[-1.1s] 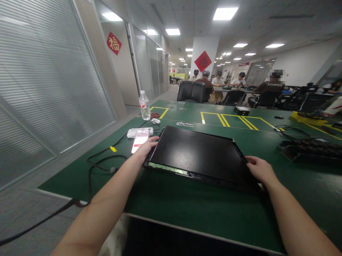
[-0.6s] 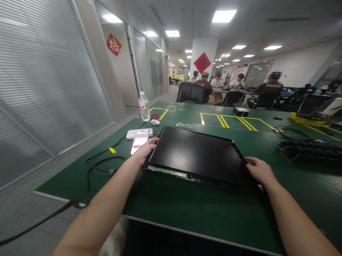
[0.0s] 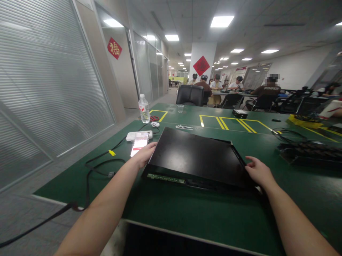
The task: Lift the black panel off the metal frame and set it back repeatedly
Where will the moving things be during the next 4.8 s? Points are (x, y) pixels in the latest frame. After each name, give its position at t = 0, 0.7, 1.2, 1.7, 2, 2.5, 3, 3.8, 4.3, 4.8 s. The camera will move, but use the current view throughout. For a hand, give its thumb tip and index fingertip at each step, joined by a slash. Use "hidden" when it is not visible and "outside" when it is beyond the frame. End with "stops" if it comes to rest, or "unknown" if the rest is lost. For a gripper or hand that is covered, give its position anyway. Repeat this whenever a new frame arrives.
flat black panel: (197, 155) (197, 153) (197, 152) (197, 151) (197, 150) (200, 147) (202, 145) (213, 148) (235, 145) (264, 148)
left hand: (165, 146)/(163, 144) (163, 144)/(163, 142) (163, 142)/(162, 139) (162, 145)/(165, 137) (161, 145)/(165, 136) (161, 146)/(165, 133) (156, 143)/(162, 132) (163, 144)/(166, 141) (165, 148)/(165, 146) (168, 157)/(169, 156)
right hand: (247, 166)/(245, 158) (246, 167)/(241, 164) (245, 167)/(240, 163) (243, 164)/(240, 160) (242, 161)/(242, 159) (244, 158)/(242, 161) (249, 156)/(245, 151) (268, 158)/(260, 150) (272, 157)/(272, 151) (274, 157)/(281, 158)

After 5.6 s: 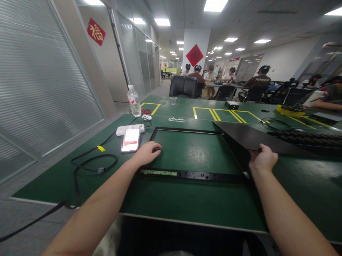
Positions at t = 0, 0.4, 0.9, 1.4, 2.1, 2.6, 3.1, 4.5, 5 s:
flat black panel: (253, 137) (254, 138) (254, 139) (252, 140) (250, 139) (245, 136) (239, 134) (201, 143) (189, 139)
left hand: (161, 151)/(163, 150) (161, 152)/(163, 151) (161, 152)/(163, 152) (160, 152)/(163, 152) (160, 153)/(163, 152) (160, 152)/(162, 151) (160, 151)/(163, 150) (157, 142)/(155, 141) (147, 134)/(149, 131)

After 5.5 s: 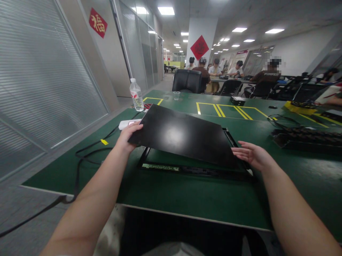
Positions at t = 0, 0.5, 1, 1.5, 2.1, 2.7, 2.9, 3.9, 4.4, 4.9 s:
flat black panel: (183, 133) (185, 135) (191, 139) (192, 139) (193, 141) stops
left hand: (144, 127)/(145, 123) (147, 129)/(147, 125) (154, 133)/(153, 129) (156, 134)/(154, 130) (156, 137)/(155, 134) (157, 139)/(156, 133) stops
right hand: (240, 148)/(239, 142) (243, 145)/(241, 142) (245, 146)/(246, 145) (243, 146)/(245, 145) (242, 147)/(241, 148) stops

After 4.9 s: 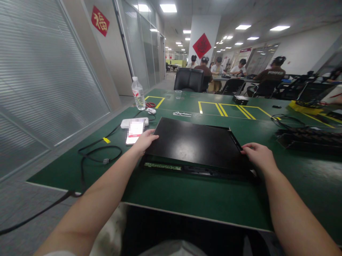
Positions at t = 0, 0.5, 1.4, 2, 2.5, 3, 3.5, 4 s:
left hand: (159, 137)/(160, 131) (159, 138)/(159, 131) (160, 137)/(159, 130) (161, 137)/(161, 130) (161, 141)/(160, 140) stops

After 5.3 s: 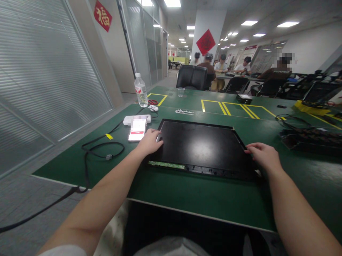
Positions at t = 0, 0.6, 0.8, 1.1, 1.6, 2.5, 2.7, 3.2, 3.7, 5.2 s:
left hand: (162, 142)/(161, 134) (156, 141)/(157, 137) (156, 141)/(157, 137) (156, 141)/(157, 135) (155, 140)/(155, 138) (155, 139)/(153, 143) (155, 137)/(153, 140) (162, 135)/(157, 133) (162, 133)/(158, 131) (165, 133)/(164, 129)

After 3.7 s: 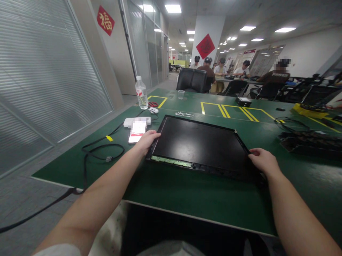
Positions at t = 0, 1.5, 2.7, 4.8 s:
flat black panel: (201, 143) (201, 142) (199, 146) (204, 137)
left hand: (162, 135)/(158, 134) (164, 135)/(164, 131) (165, 140)/(161, 140) (165, 134)/(161, 128)
right hand: (250, 156)/(248, 153) (248, 156)/(247, 153) (246, 155)/(244, 153) (251, 145)/(249, 142)

